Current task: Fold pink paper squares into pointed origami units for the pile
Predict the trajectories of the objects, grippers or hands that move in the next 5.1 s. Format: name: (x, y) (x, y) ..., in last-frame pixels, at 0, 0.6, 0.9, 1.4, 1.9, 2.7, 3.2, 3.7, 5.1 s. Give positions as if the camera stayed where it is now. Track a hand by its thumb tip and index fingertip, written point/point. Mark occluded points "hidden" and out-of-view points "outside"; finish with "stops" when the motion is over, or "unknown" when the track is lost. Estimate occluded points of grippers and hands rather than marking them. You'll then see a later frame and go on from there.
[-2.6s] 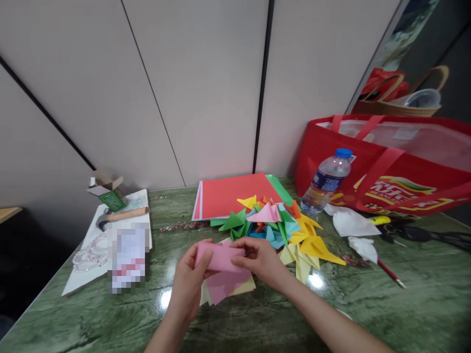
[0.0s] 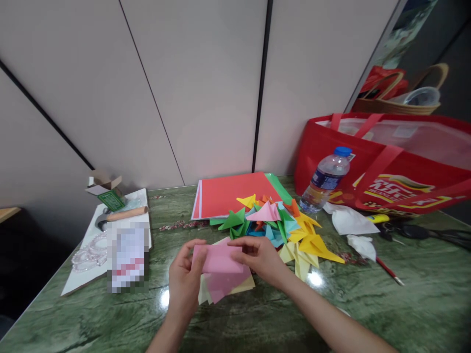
pink paper square: (219, 259) (219, 260) (223, 264) (223, 265) (224, 268) (226, 270) (227, 271) (229, 276) (227, 254)
left hand: (209, 249)/(204, 245) (211, 249)/(205, 247) (214, 252)/(210, 249) (214, 253)/(211, 248) (215, 253)/(213, 251) (216, 254)/(214, 250) (216, 254)/(214, 251) (221, 258)/(220, 253) (236, 267)/(233, 270)
right hand: (230, 256)/(225, 248) (231, 255)/(225, 250) (231, 255)/(226, 251) (233, 256)/(228, 254) (235, 260)/(231, 261) (232, 261)/(226, 261) (233, 262)/(227, 261) (238, 270)/(225, 266) (235, 262)/(228, 244)

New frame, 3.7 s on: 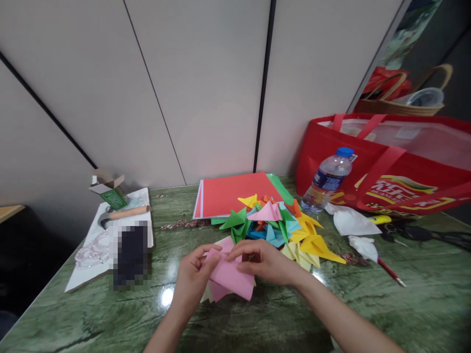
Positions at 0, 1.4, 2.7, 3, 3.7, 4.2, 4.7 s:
pink paper square: (230, 275) (228, 253) (224, 259) (223, 259) (223, 262) (224, 268) (224, 266)
left hand: (222, 256)/(221, 251) (238, 265)/(235, 269) (218, 251)/(219, 252) (217, 249)/(216, 255) (219, 250)/(220, 247) (221, 255)/(224, 251) (211, 246)/(214, 254)
right hand: (239, 269)/(227, 265) (237, 260)/(230, 243) (234, 266)/(225, 250) (233, 265)/(224, 250) (233, 267)/(224, 252) (236, 277)/(221, 250) (235, 276)/(221, 247)

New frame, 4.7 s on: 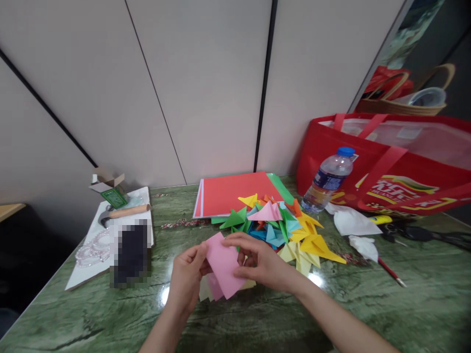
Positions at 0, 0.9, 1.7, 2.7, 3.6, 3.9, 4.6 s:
pink paper square: (224, 265) (227, 251) (230, 274) (228, 270) (234, 261) (236, 254) (237, 253)
left hand: (212, 245)/(215, 253) (228, 254)/(230, 267) (231, 269)/(234, 280) (219, 260)/(223, 270) (212, 254)/(215, 257) (220, 256)/(218, 243) (230, 274)/(223, 239)
right hand: (235, 275)/(222, 246) (236, 263)/(227, 235) (231, 265)/(230, 269) (252, 244)/(249, 248) (238, 247)/(238, 254) (241, 242)/(237, 244) (242, 241)/(235, 243)

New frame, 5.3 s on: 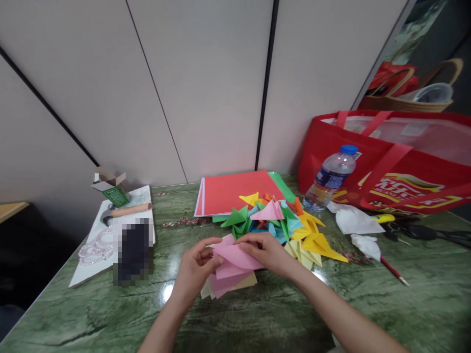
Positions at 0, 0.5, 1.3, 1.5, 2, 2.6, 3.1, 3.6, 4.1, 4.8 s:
left hand: (225, 259)/(223, 242) (225, 261)/(227, 247) (232, 260)/(233, 260) (230, 258)/(230, 247) (226, 256)/(228, 247) (228, 256)/(228, 249) (228, 257)/(227, 253) (232, 262)/(232, 256) (232, 262)/(232, 259) (237, 262)/(236, 269)
right hand: (240, 246)/(234, 249) (228, 288)/(232, 268) (237, 250)/(237, 254) (236, 250)/(237, 254) (236, 250)/(238, 252) (235, 252)/(232, 252) (234, 253)/(232, 253) (233, 256)/(231, 255) (233, 255)/(232, 259) (234, 251)/(234, 255)

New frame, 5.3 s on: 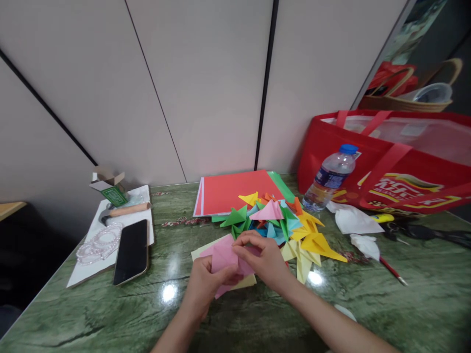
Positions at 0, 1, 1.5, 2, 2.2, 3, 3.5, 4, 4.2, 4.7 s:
pink paper square: (230, 261) (232, 254) (235, 248) (230, 238) (233, 241) (236, 266) (231, 286) (230, 275) (226, 275) (230, 282)
left hand: (241, 265)/(238, 266) (231, 260)/(227, 260) (230, 259)/(228, 255) (219, 249)/(218, 244) (215, 246)/(216, 244) (216, 248)/(210, 234) (231, 261)/(226, 262) (223, 250)/(227, 260) (223, 251)/(225, 256) (230, 257)/(229, 262)
right hand: (234, 249)/(235, 252) (231, 258)/(230, 229) (237, 255)/(241, 219) (243, 244)/(244, 215) (238, 249)/(236, 222) (232, 264)/(226, 258) (232, 252)/(229, 240) (233, 260)/(222, 250) (232, 252)/(225, 254) (230, 261)/(236, 256)

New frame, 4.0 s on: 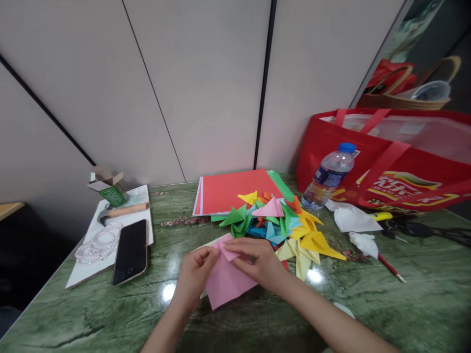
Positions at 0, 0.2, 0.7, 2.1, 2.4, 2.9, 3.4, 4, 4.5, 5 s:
pink paper square: (229, 275) (225, 274) (229, 282) (233, 283) (232, 285) (234, 286) (236, 285) stops
left hand: (223, 250)/(226, 260) (222, 251)/(225, 256) (229, 257)/(229, 262) (237, 267)/(220, 278) (237, 269)/(215, 279) (237, 274)/(220, 284) (240, 274)/(226, 283) (242, 269)/(226, 281) (242, 271)/(222, 284) (244, 274)/(235, 289)
right hand: (232, 260)/(222, 250) (231, 251)/(224, 253) (229, 261)/(235, 255) (229, 265)/(234, 255) (229, 262)/(231, 261) (229, 260)/(232, 264) (230, 257)/(232, 262) (231, 263)/(232, 258) (228, 266)/(231, 263) (228, 253)/(236, 264)

